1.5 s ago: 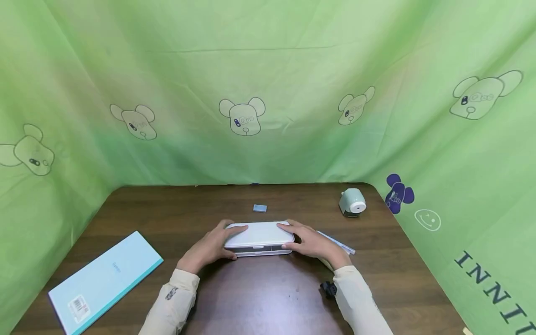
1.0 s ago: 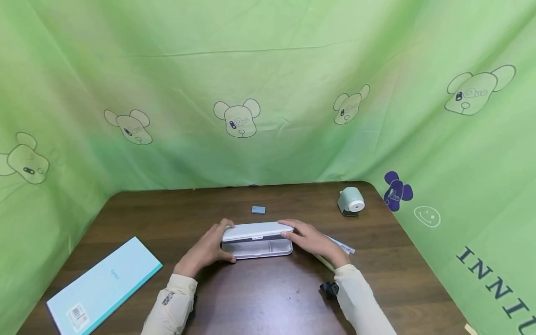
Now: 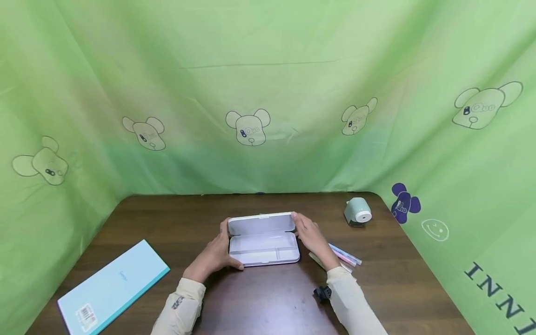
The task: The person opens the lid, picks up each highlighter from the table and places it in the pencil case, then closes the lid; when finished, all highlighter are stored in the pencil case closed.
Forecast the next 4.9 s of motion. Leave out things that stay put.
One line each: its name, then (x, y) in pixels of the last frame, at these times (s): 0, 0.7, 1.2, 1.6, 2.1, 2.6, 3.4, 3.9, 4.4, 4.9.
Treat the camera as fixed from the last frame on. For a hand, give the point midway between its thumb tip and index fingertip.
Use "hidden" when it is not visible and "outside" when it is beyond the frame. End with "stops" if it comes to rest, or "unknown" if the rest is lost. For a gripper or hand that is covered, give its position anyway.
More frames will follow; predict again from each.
blue highlighter: (345, 254) (345, 254) (345, 254) (345, 254) (345, 254) (339, 248) (317, 236) (284, 235) (255, 236) (250, 239)
right hand: (296, 219) (295, 213) (297, 208) (352, 235) (362, 259) (361, 261) (338, 242) (306, 241) (275, 239) (267, 237)

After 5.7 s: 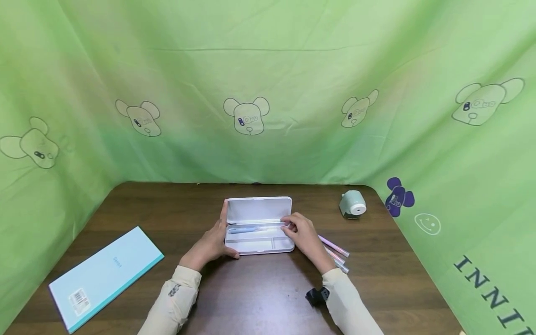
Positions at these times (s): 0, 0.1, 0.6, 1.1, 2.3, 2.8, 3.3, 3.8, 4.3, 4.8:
purple highlighter: (332, 246) (332, 246) (332, 246) (328, 243) (295, 229) (267, 227) (250, 231) stops
right hand: (285, 226) (295, 228) (342, 242) (347, 254) (312, 234) (285, 232) (268, 233) (264, 231) (290, 232) (340, 245)

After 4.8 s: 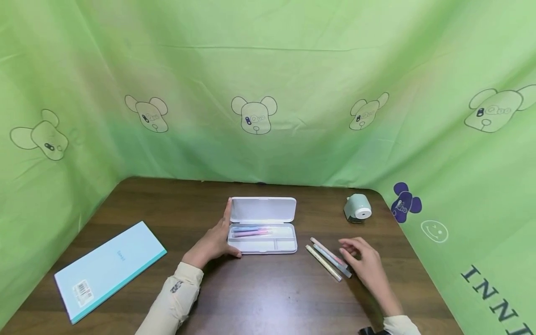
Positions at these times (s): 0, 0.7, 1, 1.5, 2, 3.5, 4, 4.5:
pink highlighter: (329, 252) (329, 253) (327, 253) (321, 241) (280, 229) (255, 232) stops
right hand: (344, 249) (348, 265) (347, 266) (340, 250) (300, 235) (273, 230) (304, 237) (343, 262)

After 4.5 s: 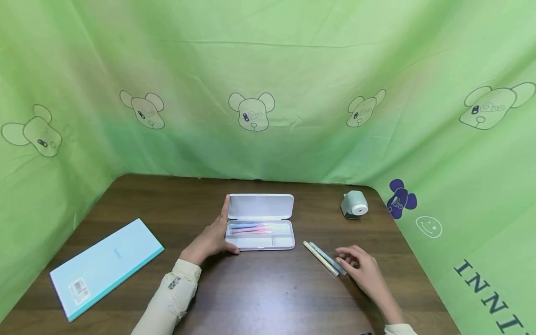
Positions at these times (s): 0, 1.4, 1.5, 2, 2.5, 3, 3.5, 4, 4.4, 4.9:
pale teal highlighter: (327, 258) (312, 242) (310, 240) (280, 228) (257, 227) (248, 229) stops
pale yellow highlighter: (321, 259) (321, 259) (321, 259) (321, 259) (321, 259) (321, 259) (321, 259) (321, 259) (319, 257) (316, 245)
right hand: (340, 258) (330, 250) (327, 247) (298, 234) (276, 231) (266, 225) (288, 229) (331, 253) (333, 268) (332, 253)

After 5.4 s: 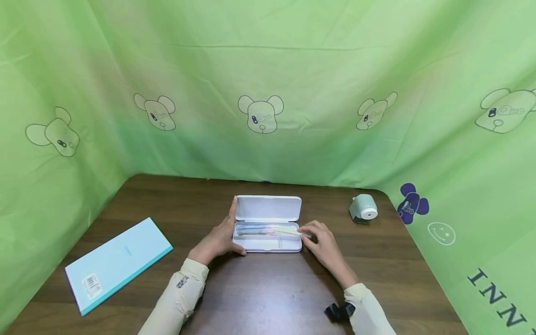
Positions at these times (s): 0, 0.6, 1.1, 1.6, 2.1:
pale yellow highlighter: (287, 232) (258, 229) stops
right hand: (303, 235) (272, 232) (292, 220) (307, 208) (304, 215)

